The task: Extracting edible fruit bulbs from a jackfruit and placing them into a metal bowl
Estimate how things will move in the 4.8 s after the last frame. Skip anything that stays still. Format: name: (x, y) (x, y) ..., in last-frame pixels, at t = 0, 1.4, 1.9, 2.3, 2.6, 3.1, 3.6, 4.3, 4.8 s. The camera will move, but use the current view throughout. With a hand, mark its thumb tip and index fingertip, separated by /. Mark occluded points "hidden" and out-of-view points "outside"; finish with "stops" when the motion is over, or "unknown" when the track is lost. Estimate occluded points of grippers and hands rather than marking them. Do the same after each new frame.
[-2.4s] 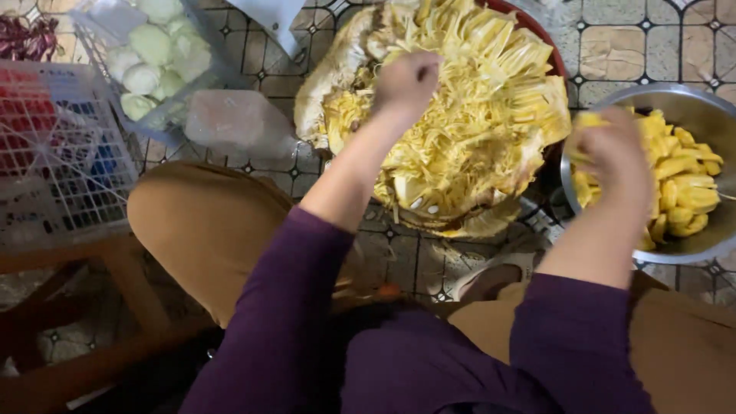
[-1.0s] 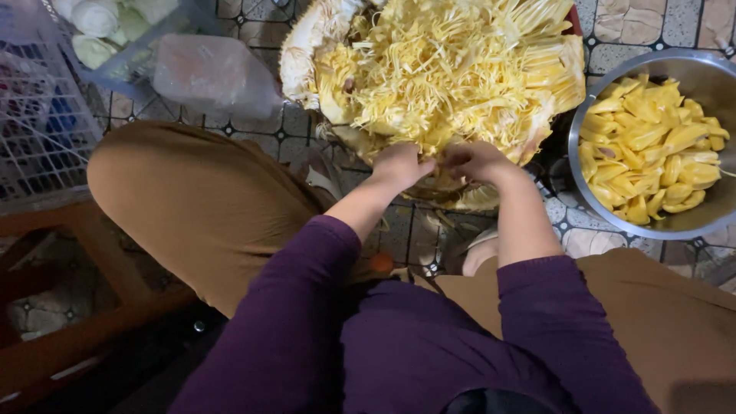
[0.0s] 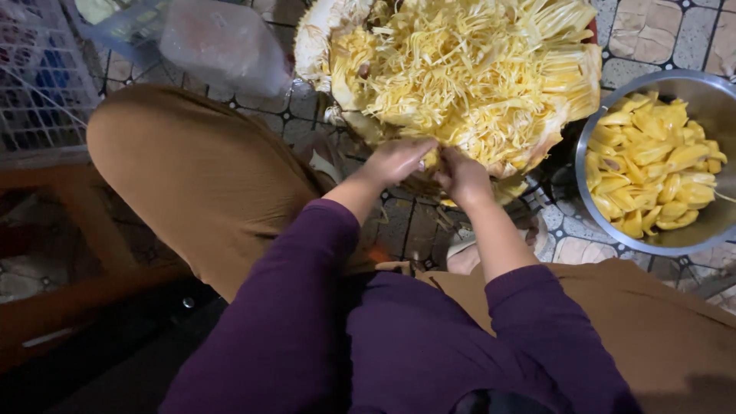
yellow jackfruit bulb: (431, 159) (416, 165) (424, 160) (417, 161) (414, 160) (409, 159) (399, 98) (451, 91) (455, 78)
left hand: (428, 164)/(437, 141) (411, 162)/(410, 158) (437, 172)/(422, 158) (430, 164)/(414, 159) (420, 148)/(410, 149) (408, 165)/(403, 160) (400, 67)/(404, 87) (451, 64)/(443, 88) (478, 89)/(465, 76)
right hand: (433, 177)/(440, 157) (431, 186)/(426, 164) (430, 178)/(426, 154) (425, 182)/(427, 164) (425, 173)/(421, 155) (423, 186)/(427, 168) (441, 184)/(442, 172) (458, 95)/(464, 89) (471, 88)/(472, 86)

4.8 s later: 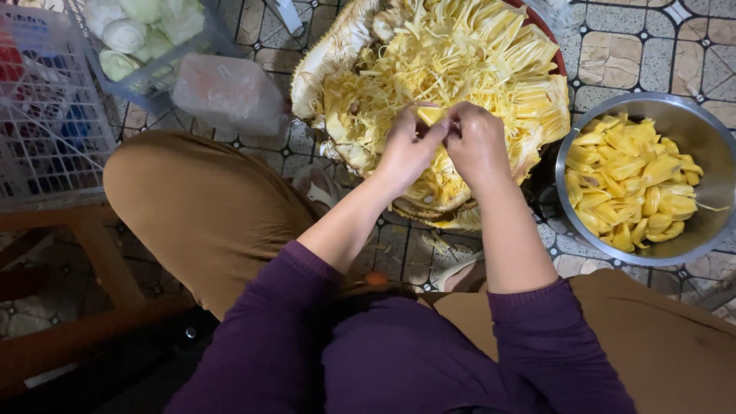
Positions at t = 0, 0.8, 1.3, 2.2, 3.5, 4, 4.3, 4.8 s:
yellow jackfruit bulb: (430, 116) (432, 129) (438, 123) (426, 121) (435, 81) (442, 103) (452, 102) (467, 100)
left hand: (449, 124)/(438, 114) (435, 113)/(444, 140) (432, 84)/(435, 146) (411, 99)/(418, 107) (451, 81)/(450, 85) (458, 103)/(458, 110) (448, 70)/(452, 91) (492, 106)/(467, 101)
right hand: (447, 123)/(448, 121) (502, 95)/(495, 97) (466, 103)/(459, 84) (438, 120)/(439, 112) (460, 110)/(450, 108) (514, 83)/(502, 85) (511, 88)/(508, 90) (502, 86)/(495, 90)

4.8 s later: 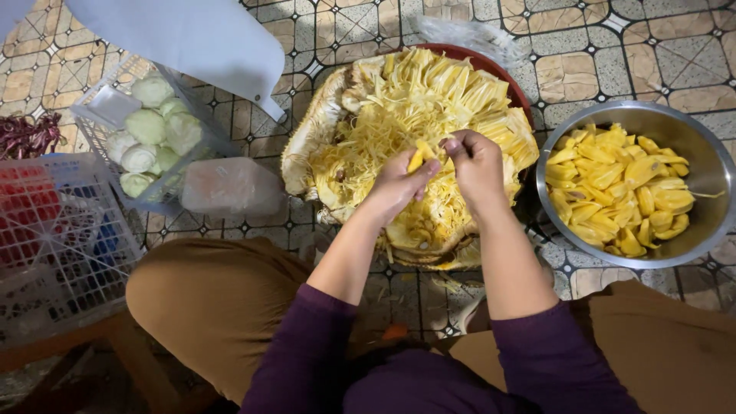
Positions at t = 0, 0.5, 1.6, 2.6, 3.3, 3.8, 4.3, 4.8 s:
yellow jackfruit bulb: (420, 156) (395, 158) hidden hidden hidden hidden hidden hidden
yellow jackfruit bulb: hidden hidden hidden hidden hidden hidden (439, 163) (434, 142)
left hand: (439, 160)/(423, 155) (407, 161)/(392, 159) (425, 234)/(410, 228) (388, 245)/(401, 221) (388, 240)/(402, 227) (399, 220)/(398, 227) (406, 194)/(405, 193) (427, 137)/(431, 127)
right hand: (448, 138)/(441, 143) (416, 169)/(430, 169) (452, 220)/(438, 210) (408, 241)/(403, 234) (412, 248)/(408, 242) (404, 244)/(407, 240) (423, 169)/(433, 153) (452, 122)/(438, 108)

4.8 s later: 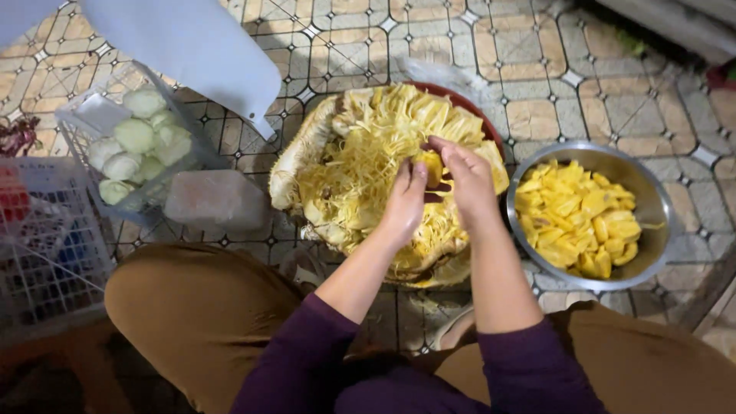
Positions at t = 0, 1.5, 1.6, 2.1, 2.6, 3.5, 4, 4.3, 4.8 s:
yellow jackfruit bulb: (429, 168) (396, 185) (382, 178) (364, 194) (491, 186) hidden hidden hidden hidden
left hand: (422, 163)/(425, 156) (388, 159)/(404, 175) (365, 159)/(390, 170) (361, 175)/(366, 175) (464, 184)/(461, 150) (395, 230)/(395, 239) (395, 236)/(397, 232) (401, 244)/(395, 236) (387, 234)/(381, 237)
right hand: (446, 151)/(434, 138) (427, 162)/(422, 171) (432, 162)/(428, 170) (399, 190)/(401, 195) (494, 171)/(489, 171) (415, 256)/(412, 251) stops

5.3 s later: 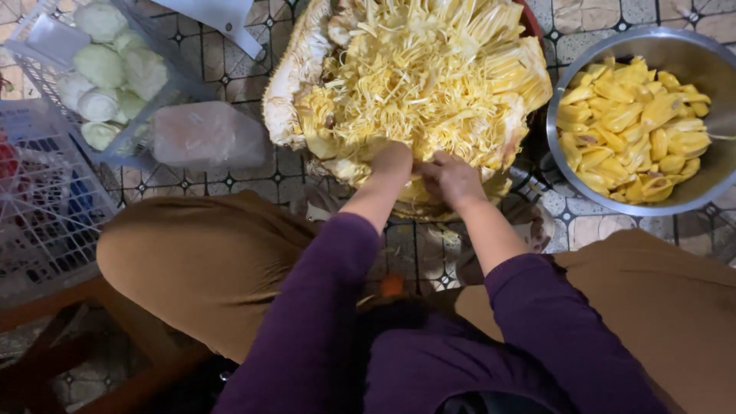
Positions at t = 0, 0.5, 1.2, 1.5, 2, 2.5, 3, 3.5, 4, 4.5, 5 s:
slender yellow jackfruit bulb: hidden hidden (413, 98) (409, 84) (411, 91) (397, 93) (400, 100) (403, 103) (375, 82) (411, 89) (587, 75)
left hand: (401, 157)/(402, 161) (395, 171)/(389, 174) (431, 76)/(430, 92) (429, 44)/(425, 80) (416, 58)/(425, 67) (432, 101)/(432, 71) (421, 106)/(418, 75) (427, 126)/(441, 97) (398, 76)/(403, 43) (398, 62)/(437, 64) (423, 181)/(406, 166)
right hand: (426, 184)/(421, 175) (426, 184)/(420, 173) (436, 99)/(434, 76) (438, 84)/(438, 85) (444, 72)/(435, 79) (486, 63)/(471, 71) (439, 98)/(453, 93) (418, 96)/(419, 93) (490, 62)/(485, 58) (420, 100)/(420, 75) (570, 73)/(584, 51)

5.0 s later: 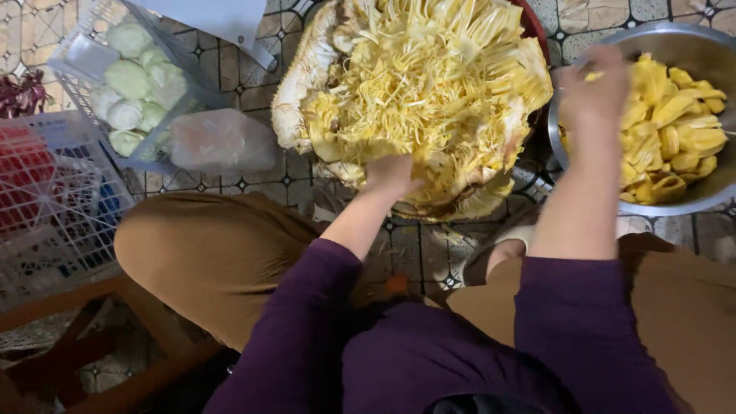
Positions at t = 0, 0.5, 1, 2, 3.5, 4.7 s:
slender yellow jackfruit bulb: (593, 77) (634, 50) stops
left hand: (425, 185)/(408, 171) (395, 190)/(392, 198) (401, 186)/(395, 193) (396, 118)/(386, 96) (421, 160)/(415, 140) (422, 127)/(421, 125)
right hand: (565, 76)/(577, 54) (409, 192)/(404, 182) (420, 184)/(414, 172) (426, 100)/(415, 108) (433, 145)/(434, 127) (455, 108)/(455, 109)

